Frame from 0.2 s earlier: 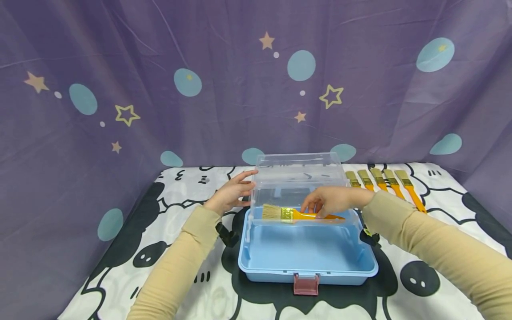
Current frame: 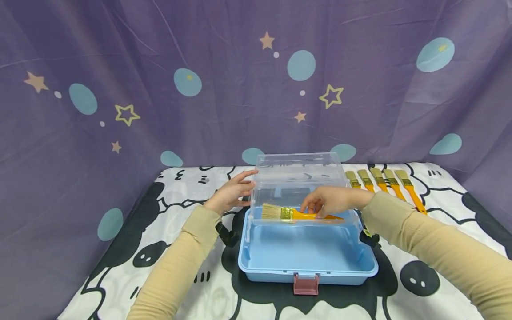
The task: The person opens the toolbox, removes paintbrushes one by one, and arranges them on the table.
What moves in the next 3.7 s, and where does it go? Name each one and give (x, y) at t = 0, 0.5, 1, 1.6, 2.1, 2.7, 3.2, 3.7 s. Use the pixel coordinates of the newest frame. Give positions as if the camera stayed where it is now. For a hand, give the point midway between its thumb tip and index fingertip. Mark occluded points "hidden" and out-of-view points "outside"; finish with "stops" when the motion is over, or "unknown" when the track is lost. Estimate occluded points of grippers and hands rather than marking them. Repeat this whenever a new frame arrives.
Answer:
wide paintbrush with orange handle: (301, 215) (300, 214) (300, 212) (302, 206) (304, 202) (307, 197) (312, 193) hidden
right hand: (303, 216) (302, 215) (301, 213) (304, 207) (305, 204) (309, 199) (313, 198) unknown

